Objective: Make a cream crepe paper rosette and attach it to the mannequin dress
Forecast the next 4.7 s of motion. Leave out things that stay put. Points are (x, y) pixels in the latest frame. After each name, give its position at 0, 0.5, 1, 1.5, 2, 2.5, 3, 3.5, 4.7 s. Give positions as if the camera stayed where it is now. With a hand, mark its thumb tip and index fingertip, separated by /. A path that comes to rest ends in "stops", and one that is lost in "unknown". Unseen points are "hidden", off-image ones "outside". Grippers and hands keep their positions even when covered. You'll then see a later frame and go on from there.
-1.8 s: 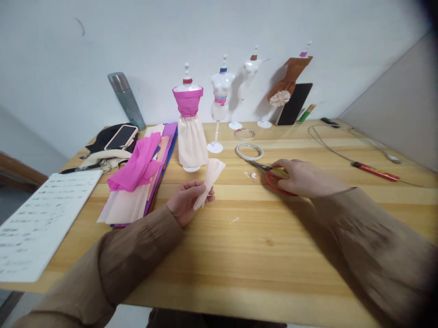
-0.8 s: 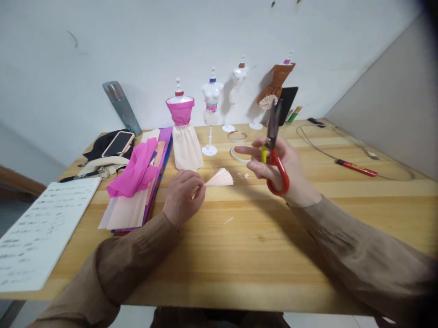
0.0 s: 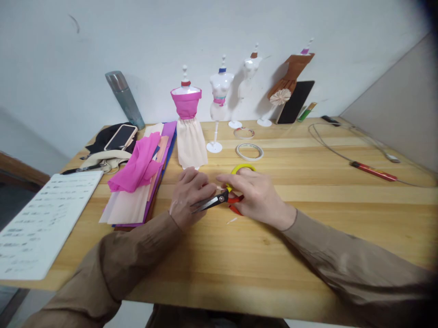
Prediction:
scissors with red and yellow handles: (231, 193) (227, 197) (221, 205) (252, 183) (256, 190) (249, 195) (246, 194) stops
pleated cream crepe paper: (214, 190) (214, 183) (206, 186) (199, 177) (196, 176) (199, 179) stops
left hand: (218, 190)/(218, 190) (225, 195)/(226, 208) (218, 187)/(219, 198) (206, 177)/(204, 187) (201, 177)/(203, 182) (205, 180)/(206, 183) stops
right hand: (228, 190)/(217, 182) (224, 193)/(216, 183) (222, 200)/(205, 194) (237, 187)/(232, 166) (249, 209)/(232, 177) (238, 211)/(225, 180) (235, 210)/(224, 181) (235, 210)/(224, 182) (233, 203)/(225, 187)

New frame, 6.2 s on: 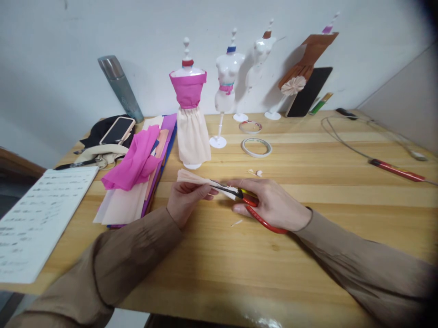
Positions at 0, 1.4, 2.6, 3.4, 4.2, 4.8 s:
scissors with red and yellow handles: (245, 196) (242, 196) (240, 199) (238, 198) (239, 197) (235, 198)
left hand: (217, 186)/(217, 188) (220, 189)/(219, 191) (220, 190)/(220, 193) (220, 191)/(220, 193) (221, 193)/(220, 193) (225, 197)/(222, 199)
right hand: (232, 207)/(223, 184) (230, 207)/(223, 186) (226, 209)/(222, 188) (227, 207)/(222, 182) (227, 210)/(223, 177) (222, 219)/(224, 175)

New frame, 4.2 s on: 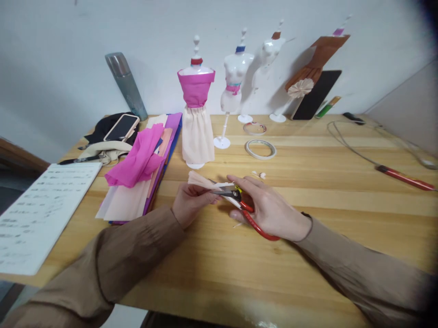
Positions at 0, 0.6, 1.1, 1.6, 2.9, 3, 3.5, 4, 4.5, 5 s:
left hand: (225, 194)/(223, 193) (229, 198)/(225, 200) (229, 198)/(225, 202) (230, 199)/(229, 200) (230, 197)/(228, 202) (228, 196)/(227, 202) (232, 199)/(230, 202) (232, 201)/(234, 200) stops
right hand: (230, 210)/(226, 178) (224, 220)/(227, 175) (222, 216)/(226, 177) (222, 215)/(226, 178) (223, 216)/(223, 187) (223, 217)/(223, 187) (222, 215)/(224, 184) (223, 221)/(223, 184) (225, 221)/(222, 190) (222, 216)/(223, 186)

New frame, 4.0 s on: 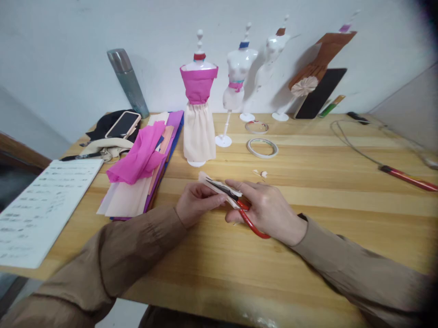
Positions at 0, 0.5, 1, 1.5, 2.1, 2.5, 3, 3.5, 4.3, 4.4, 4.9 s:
scissors with red and yellow handles: (239, 200) (240, 201) (238, 201) (239, 201) (262, 177) (260, 174) (251, 186) (251, 202) (256, 207) stops
pleated cream crepe paper: (217, 190) (217, 189) (217, 189) (220, 193) (219, 191) (215, 183) (216, 186) (217, 186) (225, 194) (226, 194) (229, 198)
left hand: (233, 198)/(235, 198) (233, 199)/(237, 200) (233, 199)/(235, 200) (235, 204)/(238, 204) (231, 196)/(231, 201) (223, 184)/(223, 190) (223, 188)/(223, 194) (224, 188)/(226, 196) (234, 200)/(232, 203) (235, 200)/(232, 205) (238, 205)/(234, 210)
right hand: (224, 218)/(224, 182) (225, 219)/(223, 188) (222, 214)/(224, 184) (221, 214)/(223, 183) (267, 165)/(230, 173) (256, 168)/(229, 166) (249, 190)/(240, 173) (246, 203)/(233, 187) (233, 193)/(237, 201) (234, 193)/(239, 202) (233, 195)/(232, 204)

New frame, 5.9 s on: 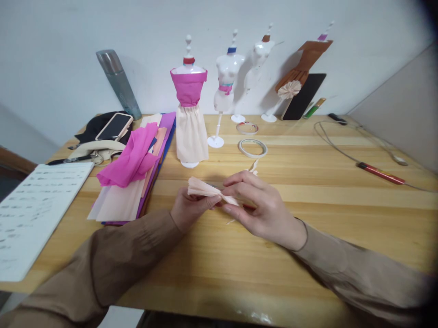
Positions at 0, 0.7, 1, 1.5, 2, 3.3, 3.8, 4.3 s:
scissors with red and yellow handles: (246, 206) (246, 206) (246, 206) (246, 206) (246, 206) (246, 206) (240, 199) (263, 170)
pleated cream crepe paper: (217, 193) (218, 196) (217, 195) (223, 208) (222, 208) (222, 197) (213, 187) (211, 186)
left hand: (223, 196)/(222, 200) (229, 202)/(223, 204) (227, 201)/(223, 203) (230, 216)/(226, 221) (225, 217)/(222, 219) (226, 201)/(221, 207) (219, 189)/(219, 200) (216, 187)/(216, 198)
right hand: (225, 204)/(222, 198) (225, 205)/(220, 203) (225, 201)/(220, 201) (219, 208)/(222, 207) (217, 211)/(225, 205) (234, 202)/(235, 200) (252, 205)/(242, 202) (262, 183)/(254, 163)

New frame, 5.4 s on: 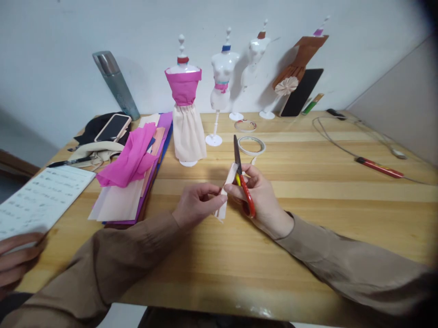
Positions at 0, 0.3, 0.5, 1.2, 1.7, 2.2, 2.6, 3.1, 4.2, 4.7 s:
scissors with red and yellow handles: (242, 179) (241, 176) (256, 171) (250, 190) (260, 187) (266, 188) (264, 187) (265, 188) (263, 185) hidden
pleated cream crepe paper: (225, 191) (220, 190) (217, 188) (223, 186) (237, 180) (244, 181) (242, 180) (244, 182) (235, 193) (218, 174)
left hand: (227, 198)/(226, 200) (224, 194)/(222, 202) (220, 191)/(221, 197) (226, 190)/(228, 196) (239, 185)/(240, 190) (248, 186)/(246, 192) (245, 186)/(244, 191) (245, 186)/(245, 192) (242, 183)/(244, 191) (221, 160)/(224, 165)
right hand: (223, 188)/(235, 172) (226, 185)/(233, 168) (249, 192)/(243, 171) (246, 206)/(234, 190) (252, 202)/(232, 185) (257, 204)/(238, 187) (256, 204)/(235, 187) (258, 205)/(235, 186) (253, 201)/(233, 185) unknown

